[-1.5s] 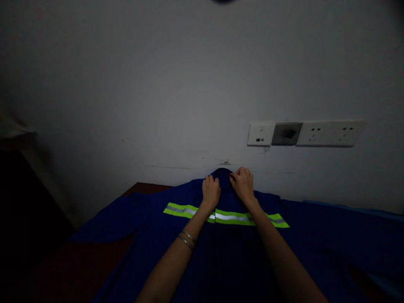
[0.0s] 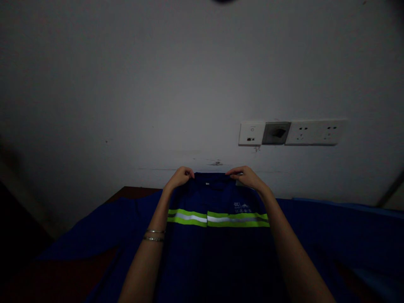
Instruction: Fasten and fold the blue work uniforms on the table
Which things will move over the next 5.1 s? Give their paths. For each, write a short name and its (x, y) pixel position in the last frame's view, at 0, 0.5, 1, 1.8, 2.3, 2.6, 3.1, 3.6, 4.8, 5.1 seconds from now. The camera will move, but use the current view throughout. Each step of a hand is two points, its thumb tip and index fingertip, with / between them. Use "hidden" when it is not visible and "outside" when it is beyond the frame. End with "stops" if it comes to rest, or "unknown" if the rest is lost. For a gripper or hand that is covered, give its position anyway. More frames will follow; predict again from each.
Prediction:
left hand: (190, 177)/(195, 179) (193, 173)/(195, 173) (193, 173)/(194, 170) (195, 177)/(196, 174) (193, 177)/(195, 177) (204, 174)/(205, 175) (210, 185)/(211, 185) (206, 180)/(206, 182) (202, 183)/(201, 186) (200, 182)/(202, 187)
right hand: (231, 177)/(225, 176) (217, 178)/(211, 173) (213, 181)/(210, 173) (211, 181)/(209, 181) (218, 175)/(214, 169) (219, 173)/(214, 169) (219, 173)/(214, 169) (218, 177)/(213, 173) (210, 187)/(206, 181) (209, 186)/(205, 183)

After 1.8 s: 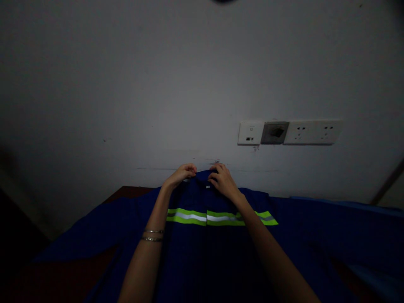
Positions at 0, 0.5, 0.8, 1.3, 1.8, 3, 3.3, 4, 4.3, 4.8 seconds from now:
left hand: (194, 177)/(195, 173) (192, 176)/(194, 176) (203, 173)/(204, 175) (209, 184)/(210, 184) (206, 179)/(205, 181) (201, 182)/(201, 186) (199, 182)/(201, 186) (190, 191)/(187, 193) (189, 187)/(187, 190) (183, 190)/(180, 192)
right hand: (210, 180)/(208, 180) (217, 174)/(213, 169) (218, 172)/(213, 169) (218, 173)/(213, 169) (217, 176)/(212, 173) (209, 186)/(205, 180) (208, 185)/(205, 182) (209, 175)/(205, 176) (210, 175)/(206, 175) (213, 175)/(210, 175)

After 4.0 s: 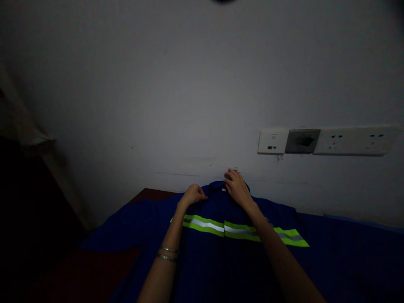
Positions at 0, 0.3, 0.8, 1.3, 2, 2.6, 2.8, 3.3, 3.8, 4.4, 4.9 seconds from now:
left hand: (207, 198)/(204, 200) (206, 194)/(205, 197) (201, 197)/(198, 199) (216, 185)/(215, 181) (212, 176)/(212, 177) (211, 177)/(213, 177) (212, 178)/(213, 179) (216, 180)/(215, 179) (242, 210)/(241, 208) (248, 217)/(247, 215) (233, 198)/(234, 195)
right hand: (227, 183)/(222, 183) (228, 183)/(223, 182) (231, 183)/(227, 183) (228, 182)/(225, 181) (212, 205)/(215, 206) (236, 184)/(234, 183) (235, 186)/(234, 182) (235, 184)/(232, 184) stops

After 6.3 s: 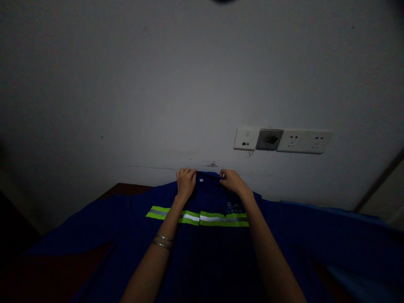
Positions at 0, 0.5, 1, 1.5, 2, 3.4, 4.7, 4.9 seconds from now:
left hand: (195, 173)/(197, 171) (222, 191)/(222, 187) (218, 189)/(220, 182) (219, 189)/(221, 183) (217, 187)/(219, 181) (220, 187)/(220, 180) (223, 196)/(225, 193) (216, 194)/(217, 191)
right hand: (223, 181)/(220, 179) (220, 181)/(218, 178) (225, 186)/(226, 187) (225, 187)/(226, 190) (228, 188)/(224, 185) (229, 192)/(228, 189) (221, 185)/(222, 183) (223, 185)/(222, 183)

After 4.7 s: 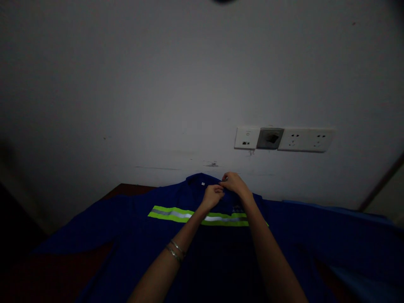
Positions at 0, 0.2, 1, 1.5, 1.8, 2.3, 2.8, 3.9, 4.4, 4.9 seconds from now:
dark blue work jacket with reflective stripes: (201, 253) (200, 255) (201, 255) (201, 256) (201, 255) (200, 255) (200, 258) (199, 257) (198, 261) (195, 272)
left hand: (224, 196)/(226, 192) (217, 194)/(218, 190) (189, 176)/(190, 176) (190, 182)/(187, 180) (191, 185)/(187, 181) (203, 206)/(195, 208) (200, 213)/(192, 213) unknown
right hand: (222, 184)/(223, 182) (224, 184)/(223, 183) (225, 178)/(225, 180) (222, 182)/(223, 182) (222, 180)/(227, 179) (213, 205)/(217, 210) (208, 210)/(212, 215) stops

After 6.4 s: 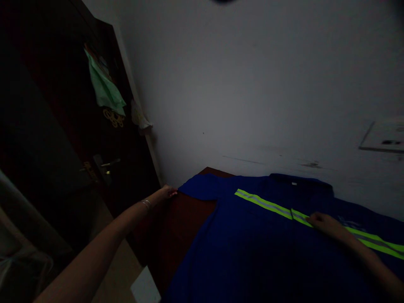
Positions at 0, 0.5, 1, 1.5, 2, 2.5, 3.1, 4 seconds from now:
dark blue work jacket with reflective stripes: (278, 252) (279, 253) (280, 256) (281, 258) (282, 261) (281, 259) (282, 261) (288, 269)
right hand: (306, 217)/(313, 225) (307, 218)/(312, 225) (312, 215)/(312, 220) (334, 224)/(329, 222) (340, 242)/(334, 239) (353, 263)/(343, 260) (306, 213)/(301, 200) (381, 229)/(377, 229)

